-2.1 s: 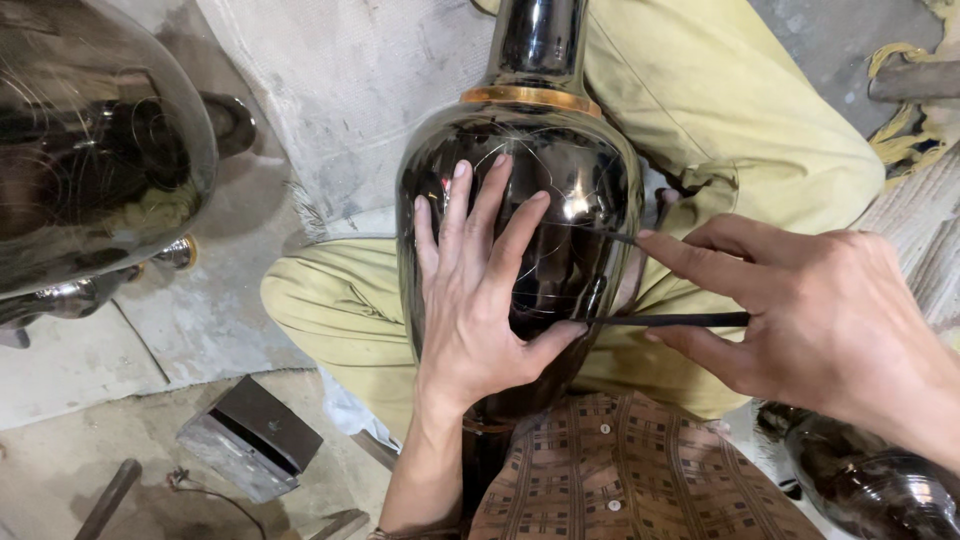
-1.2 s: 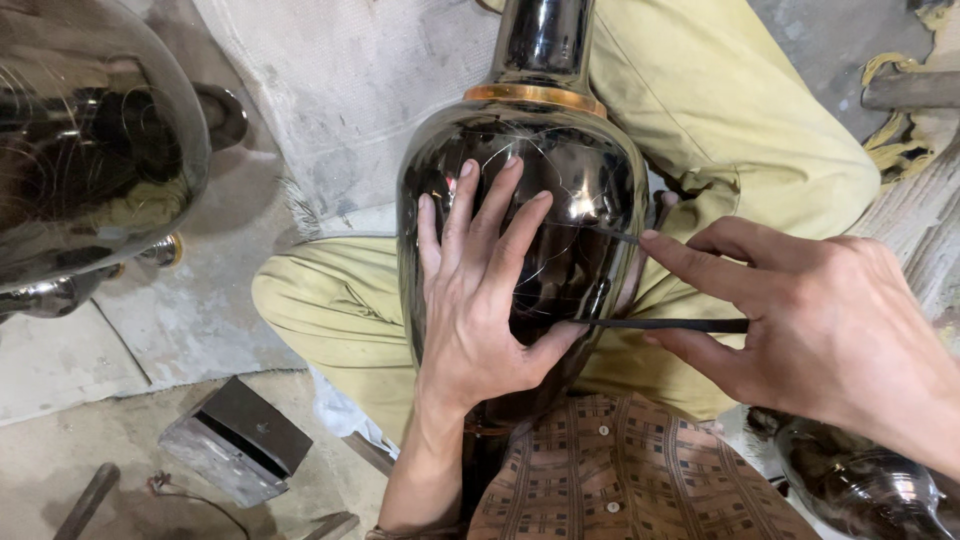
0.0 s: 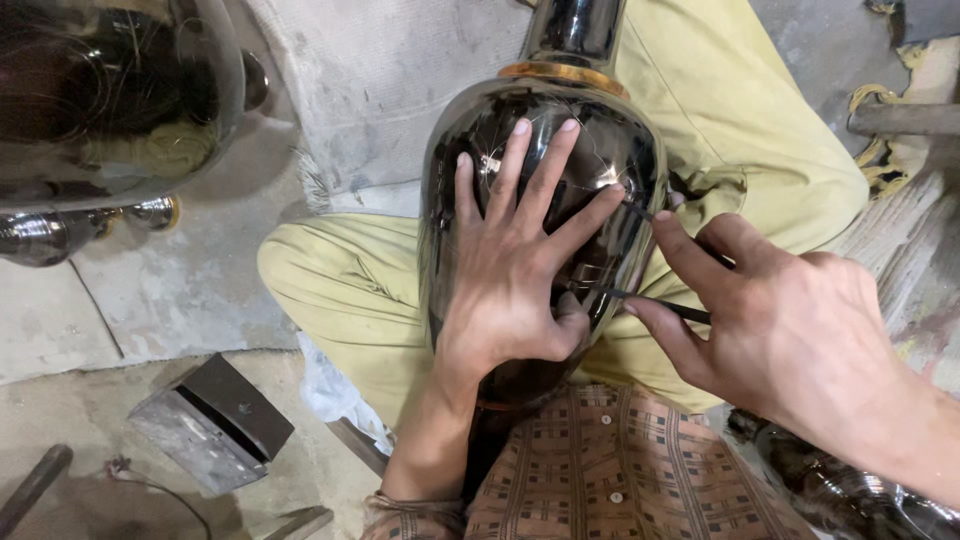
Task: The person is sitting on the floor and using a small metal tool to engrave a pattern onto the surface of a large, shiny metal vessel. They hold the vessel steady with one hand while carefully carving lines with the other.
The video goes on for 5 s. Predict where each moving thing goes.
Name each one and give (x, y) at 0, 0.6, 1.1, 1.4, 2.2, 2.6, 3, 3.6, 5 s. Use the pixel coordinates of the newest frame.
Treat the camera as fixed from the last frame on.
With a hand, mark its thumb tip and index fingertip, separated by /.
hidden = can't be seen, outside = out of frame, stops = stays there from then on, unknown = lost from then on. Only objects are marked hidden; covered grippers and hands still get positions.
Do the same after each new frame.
glossy black vase with a gold neck ring: (540, 218) (547, 221) (551, 220) (552, 219) (546, 232) (543, 259) (529, 252) (527, 249) (551, 225)
dark metal divider compass: (687, 285) (683, 264) (677, 252) (682, 244) (694, 235) (698, 237) (661, 218) (742, 265) (714, 241)
left hand: (566, 310)/(622, 189) (568, 305)/(614, 197) (566, 304)/(611, 197) (563, 307)/(614, 191) (554, 308)/(614, 190) (535, 274)/(559, 158) (451, 185)/(433, 137) (416, 197)/(437, 172) (593, 301)/(631, 235)
right hand: (640, 315)/(667, 216) (657, 296)/(671, 220) (674, 276)/(654, 206) (668, 274)/(655, 202) (680, 277)/(649, 193) (683, 296)/(688, 171) (662, 212)/(647, 199) (717, 264)/(692, 244) (700, 289)/(717, 193)

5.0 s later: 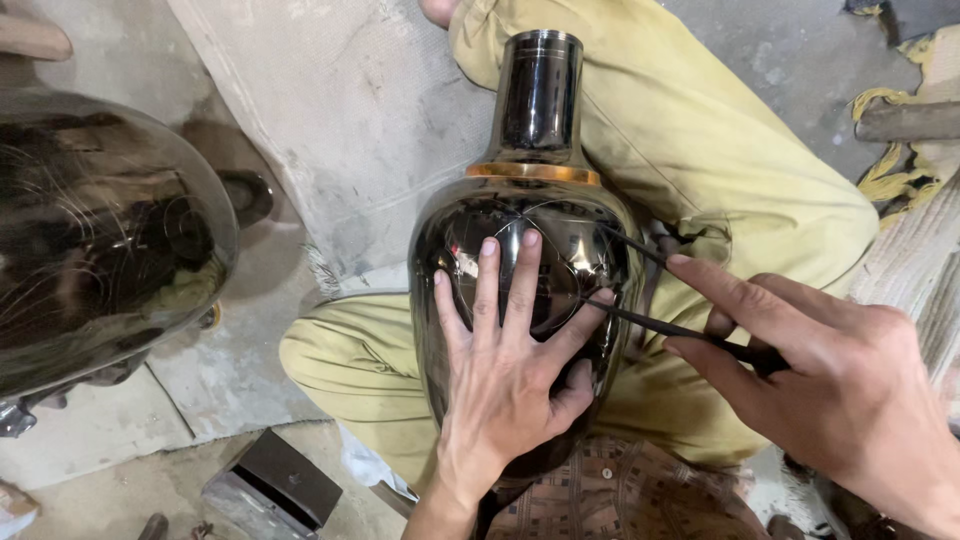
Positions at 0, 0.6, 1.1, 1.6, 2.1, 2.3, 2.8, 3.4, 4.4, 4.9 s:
glossy black vase with a gold neck ring: (526, 293) (526, 289) (525, 291) (523, 291) (522, 289) (527, 289) (531, 288) (530, 293) (517, 360) (500, 358)
dark metal divider compass: (690, 307) (687, 307) (674, 280) (637, 243) (634, 239) (642, 240) (676, 269) (681, 292) (613, 333) (573, 360)
left hand: (579, 365)/(608, 298) (581, 362)/(607, 295) (582, 363)/(600, 299) (585, 370)/(601, 299) (584, 368)/(602, 297) (588, 371)/(591, 310) (585, 368)/(586, 298) (581, 367)/(583, 297) (480, 408)/(465, 281) (485, 393)/(476, 283)
right hand: (682, 357)/(687, 258) (682, 354)/(681, 253) (656, 333)/(638, 237) (658, 300)/(596, 217) (650, 293)/(590, 212) (658, 283)/(614, 210) (661, 315)/(645, 222) (642, 325)/(657, 229) (621, 373)/(583, 338) (607, 363)/(604, 338)

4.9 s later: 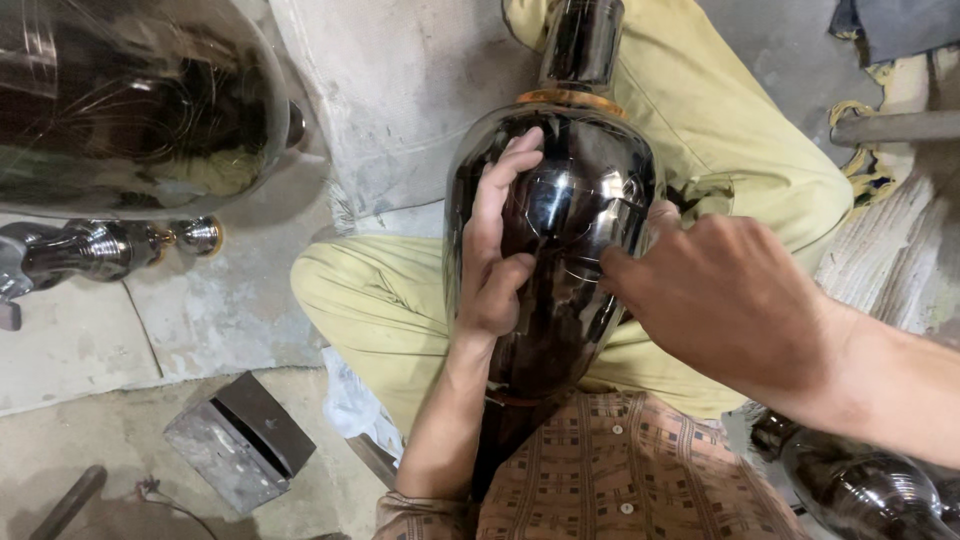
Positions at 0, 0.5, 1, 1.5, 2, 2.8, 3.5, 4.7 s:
dark metal divider compass: (603, 258) (601, 255) (604, 253) (601, 249) (608, 255) (619, 250) (627, 254) (653, 250)
left hand: (529, 264)/(533, 162) (537, 256)/(540, 163) (541, 251)/(553, 170) (545, 259)/(560, 170) (550, 260)/(576, 182) (555, 273)/(601, 198) (560, 272)/(612, 191) (568, 270)/(618, 193)
right hand: (637, 254)/(633, 240) (651, 256)/(635, 239) (672, 257)/(637, 241) (653, 270)/(617, 241) (677, 256)/(634, 233) (679, 271)/(643, 253) (626, 290)/(639, 204) (715, 240)/(638, 203)

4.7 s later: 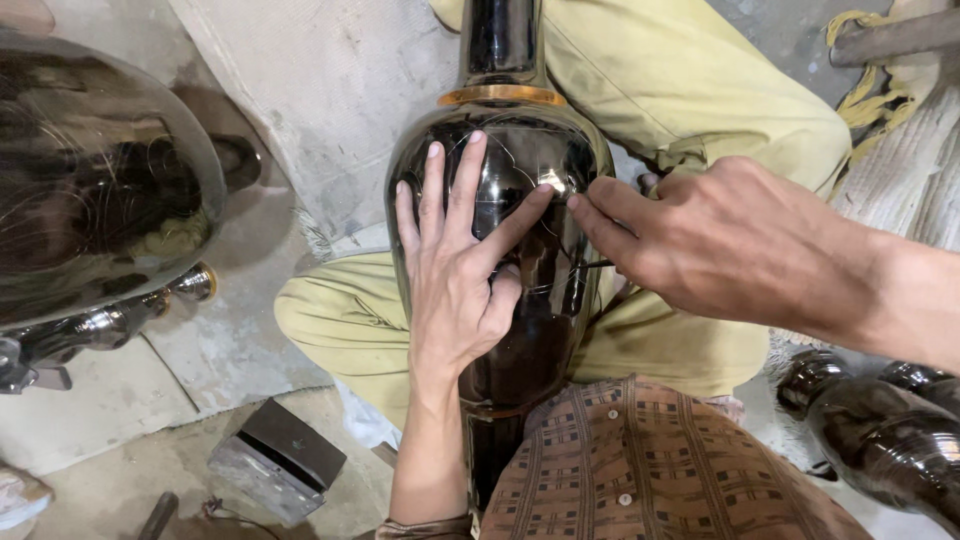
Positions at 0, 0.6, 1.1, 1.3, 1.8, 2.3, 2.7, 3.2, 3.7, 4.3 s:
glossy black vase with a gold neck ring: (498, 235) (517, 239) (510, 255) (505, 261) (509, 250) (497, 223) (496, 214) stops
dark metal divider compass: (603, 240) (647, 263) (631, 209) (641, 212) (699, 217) (664, 220) (653, 218) (653, 226) (652, 228) (618, 170)
left hand: (511, 278)/(549, 189) (519, 280)/(519, 177) (398, 205)/(395, 161) (383, 229)/(401, 185) (405, 236)/(390, 190) (567, 289)/(572, 229) (560, 294)/(574, 223) (564, 295)/(577, 224) (564, 292)/(577, 220) (565, 283)/(568, 220)
right hand: (668, 219)/(580, 191) (654, 275)/(615, 204) (624, 202)/(619, 185) (640, 222)/(634, 200) (673, 251)/(702, 172) (661, 259)/(664, 169) (659, 262)/(657, 171) (662, 271)/(658, 178) (659, 273)/(656, 183) (622, 216)/(564, 154)

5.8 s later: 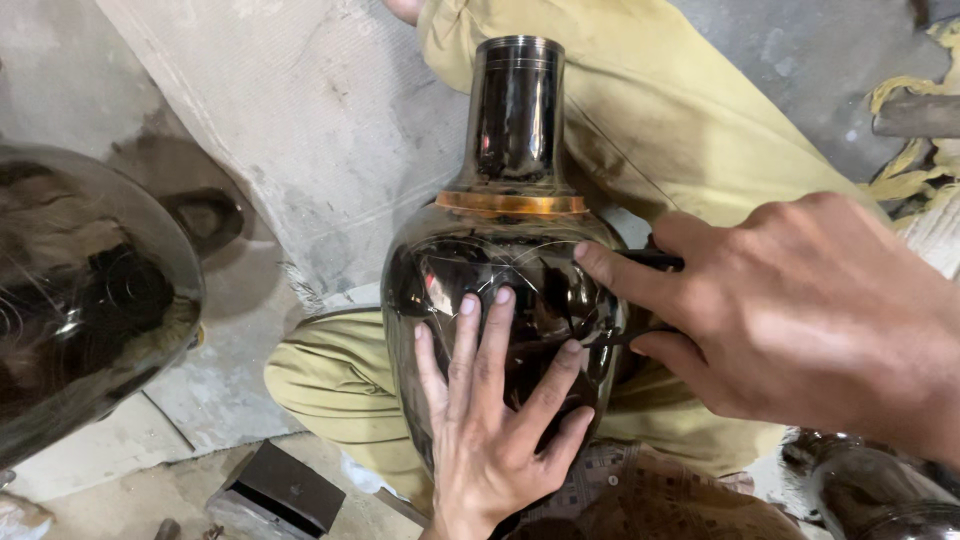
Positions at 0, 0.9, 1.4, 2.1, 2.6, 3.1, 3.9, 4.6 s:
glossy black vase with a gold neck ring: (506, 326) (508, 327) (499, 343) (479, 411) (471, 413) (474, 399) (485, 389) (488, 389)
dark metal divider compass: (642, 294) (669, 330) (659, 336) (586, 389) (569, 379) (567, 379) (611, 372) (593, 399)
left hand: (588, 409)/(581, 342) (580, 404)/(575, 340) (572, 414)/(563, 349) (470, 435)/(462, 349) (474, 438)/(467, 350) (484, 429)/(485, 345) (496, 420)/(527, 330) (521, 405)/(574, 329)
right hand: (657, 341)/(596, 255) (646, 367)/(655, 265) (648, 356)/(646, 252) (575, 446)/(568, 382) (582, 440)/(590, 379) (606, 414)/(570, 367) (646, 400)/(599, 359) (583, 425)/(576, 337)

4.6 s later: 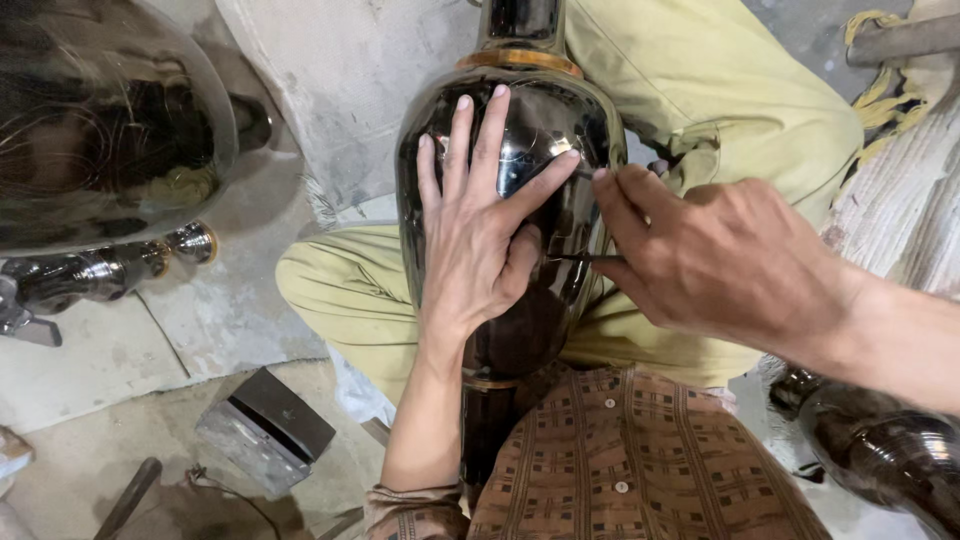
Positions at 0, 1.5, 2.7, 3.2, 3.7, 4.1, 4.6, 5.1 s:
glossy black vase with a gold neck ring: (509, 207) (526, 207) (522, 232) (533, 216) (522, 192) (518, 180) stops
dark metal divider compass: (607, 233) (630, 208) (696, 186) (753, 187) (707, 166) (681, 181) (674, 184) (671, 187)
left hand: (538, 228)/(593, 132) (535, 243)/(579, 156) (397, 208)/(438, 190) (488, 220)/(468, 173) (589, 261)/(605, 192) (583, 252)/(603, 186) stops
right hand: (597, 260)/(592, 170) (651, 193)/(598, 162) (682, 189)/(668, 171) (722, 222)/(782, 106) (699, 209)/(709, 112) (678, 233)/(682, 137) (682, 233)/(674, 143) (682, 239)/(678, 151)

